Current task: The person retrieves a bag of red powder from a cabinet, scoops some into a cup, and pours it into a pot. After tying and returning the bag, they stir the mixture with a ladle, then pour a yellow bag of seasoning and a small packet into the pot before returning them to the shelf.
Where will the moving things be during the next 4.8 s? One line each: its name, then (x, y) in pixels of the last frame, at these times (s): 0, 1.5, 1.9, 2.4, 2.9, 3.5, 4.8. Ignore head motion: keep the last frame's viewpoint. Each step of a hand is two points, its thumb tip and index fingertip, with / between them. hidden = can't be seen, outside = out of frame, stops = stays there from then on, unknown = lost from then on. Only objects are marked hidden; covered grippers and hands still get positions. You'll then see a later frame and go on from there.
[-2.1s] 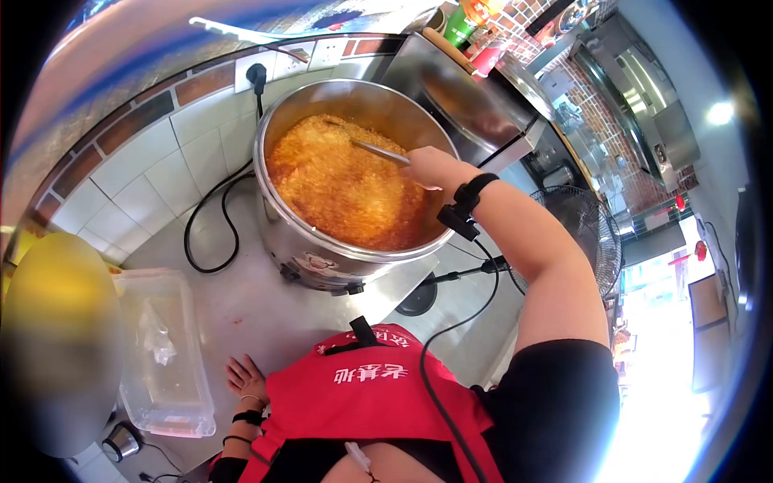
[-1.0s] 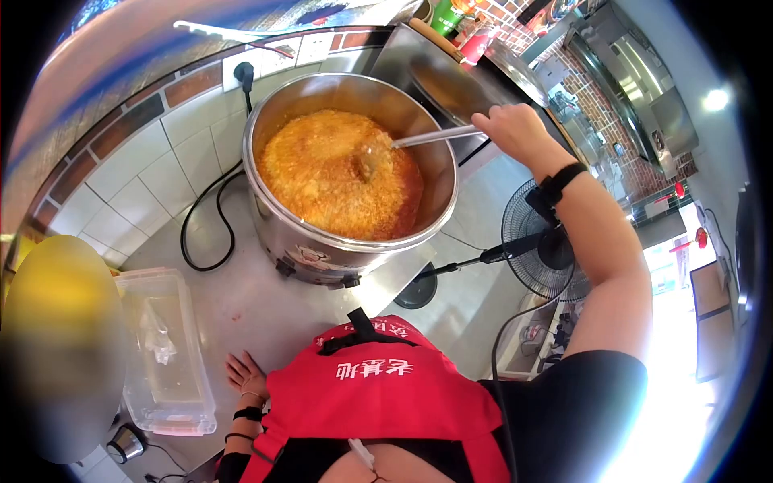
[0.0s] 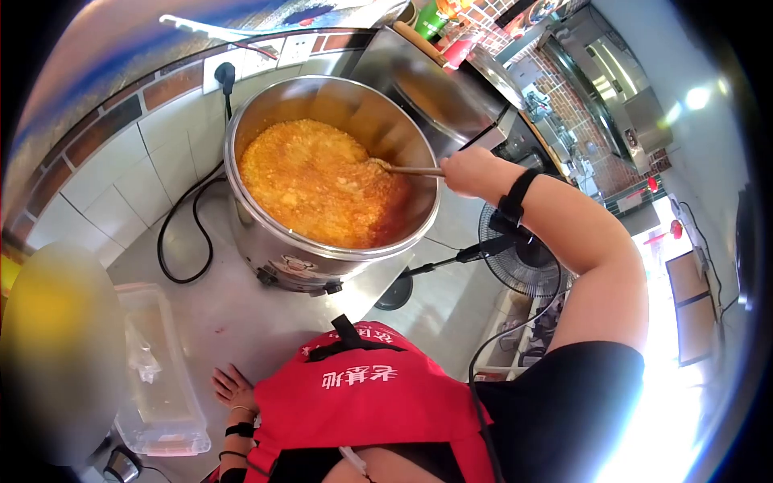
long metal ladle: (403, 170) (383, 183) (366, 205) (370, 169) (333, 145) (358, 135) (345, 139)
right hand: (457, 174)/(458, 174) (413, 195)/(437, 203) (423, 222)/(437, 220) (437, 184)/(446, 173) (392, 164)/(402, 152) (398, 157)/(410, 153) (386, 160)/(398, 156)

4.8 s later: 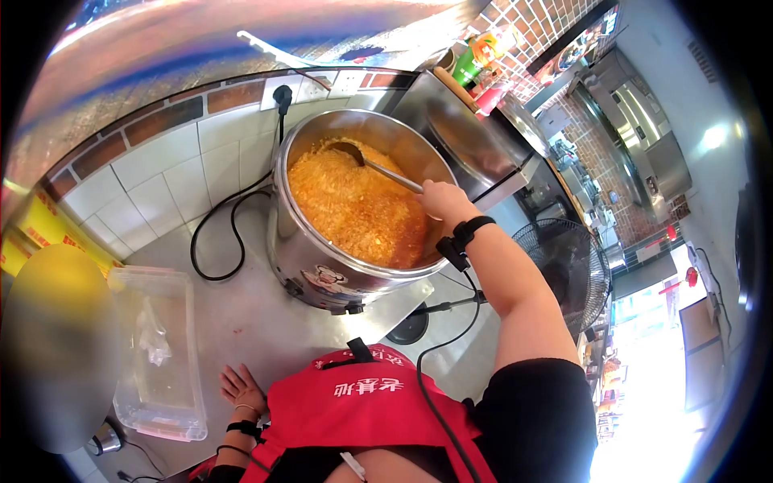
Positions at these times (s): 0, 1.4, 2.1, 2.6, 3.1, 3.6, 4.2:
long metal ladle: (384, 171) (357, 186) (427, 210) (382, 236) (387, 170) (421, 234) (364, 176)
right hand: (419, 194)/(430, 191) (411, 196)/(418, 188) (476, 213)/(475, 214) (419, 245)/(437, 241) (424, 184)/(435, 181) (453, 246)/(468, 245) (408, 189)/(418, 182)

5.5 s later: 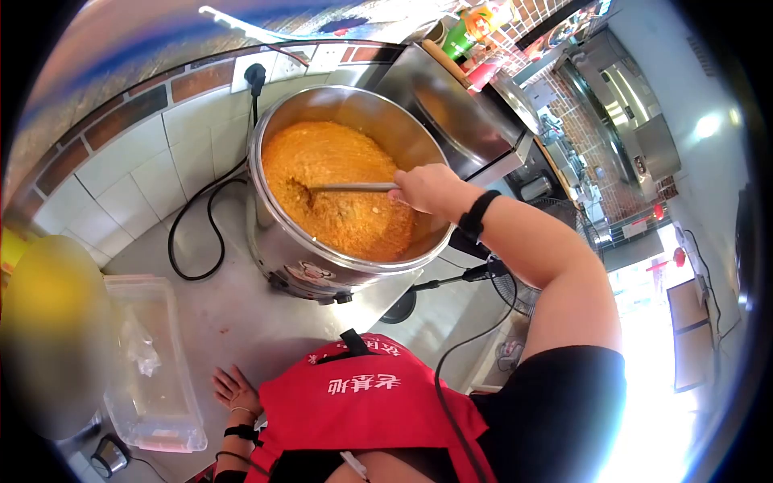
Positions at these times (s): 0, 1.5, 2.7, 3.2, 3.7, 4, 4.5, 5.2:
long metal ladle: (344, 187) (421, 208) (426, 238) stops
large yellow seasoning bag: hidden hidden (527, 402) (527, 402) (517, 398) (528, 392) (475, 421) (274, 339)
left hand: (264, 387)/(228, 364) (241, 374)/(229, 361) (260, 343)/(236, 323) (369, 419)/(364, 408) (403, 434)/(397, 426) (414, 427)/(407, 423) (436, 433)/(433, 414) (270, 439)/(233, 397)
right hand: (394, 193)/(410, 187) (478, 212)/(479, 209) (467, 432)/(462, 434) (509, 404)/(507, 406) (524, 395)/(519, 397) (522, 395)/(520, 394) (504, 443)/(500, 440) (458, 353)/(458, 338)

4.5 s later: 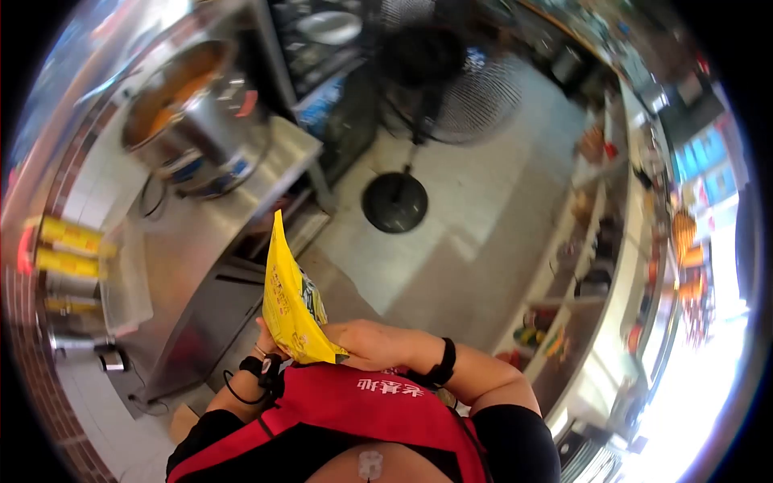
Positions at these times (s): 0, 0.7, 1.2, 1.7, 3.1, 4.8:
long metal ladle: (173, 109) (173, 109) (168, 105) (184, 70) (181, 93) (175, 94)
large yellow seasoning bag: (294, 302) (90, 195) (87, 170) (89, 137) hidden (103, 126)
left hand: (255, 314)/(302, 303) (87, 249)/(93, 238) (80, 213)/(83, 214) (79, 182)/(74, 186) unknown
right hand: (333, 360)/(319, 348) (193, 182)/(194, 168) (161, 106)/(156, 102) (181, 37)/(183, 40) (192, 56)/(191, 68) (185, 61)/(188, 72)

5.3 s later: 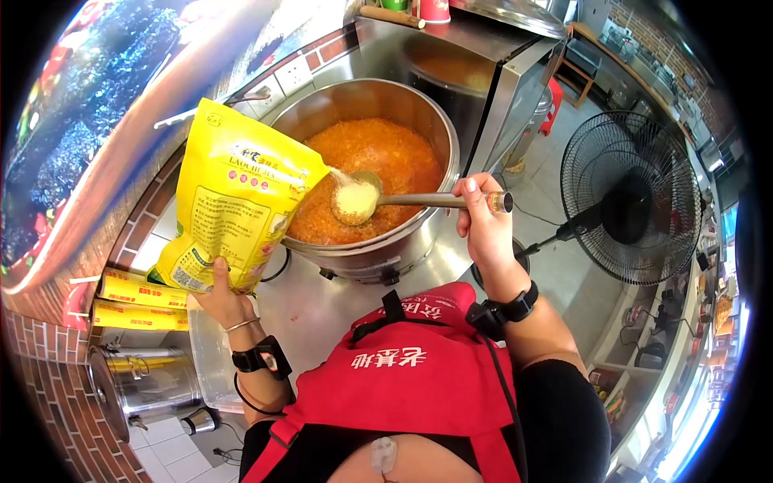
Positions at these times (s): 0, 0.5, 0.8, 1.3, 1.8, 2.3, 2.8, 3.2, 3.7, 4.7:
long metal ladle: (414, 199) (412, 202) (409, 205) (412, 210) (413, 213) (399, 218) (468, 200) (468, 200) hidden hidden
large yellow seasoning bag: (236, 202) (233, 203) (241, 205) (243, 210) (237, 202) (215, 215) (449, 290) (599, 360) (624, 394) (636, 387)
left hand: (223, 255)/(193, 251) (220, 258)/(192, 253) (227, 259)/(187, 260) (229, 259)/(184, 261) (222, 256)/(208, 250) (209, 267)/(228, 241) (378, 306)/(431, 297) (555, 359)/(555, 352) (568, 382)/(558, 382) (538, 389)/(529, 391)
right hand: (470, 177)/(462, 188) (465, 178)/(458, 189) (456, 184)/(454, 194) (447, 193)/(448, 199) (456, 181)/(451, 194) (435, 222)/(443, 199) (475, 409)/(499, 322) (603, 403)/(606, 387) (624, 396)/(621, 395) (614, 410)/(618, 413)

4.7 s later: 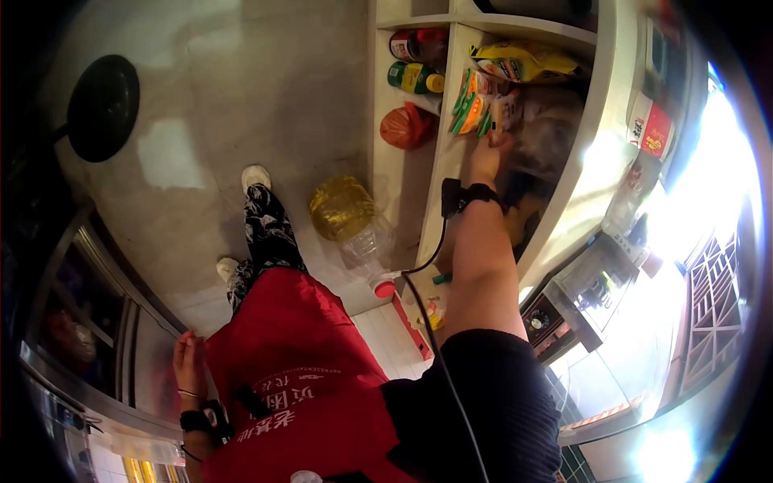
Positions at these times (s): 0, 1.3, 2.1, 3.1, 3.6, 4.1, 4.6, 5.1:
small white and orange packet: (505, 112) (320, 437) hidden hidden hidden hidden hidden hidden
left hand: (187, 336)/(191, 329) (276, 454)/(276, 456) unknown
right hand: (484, 128)/(499, 129) (350, 438)/(338, 427) unknown

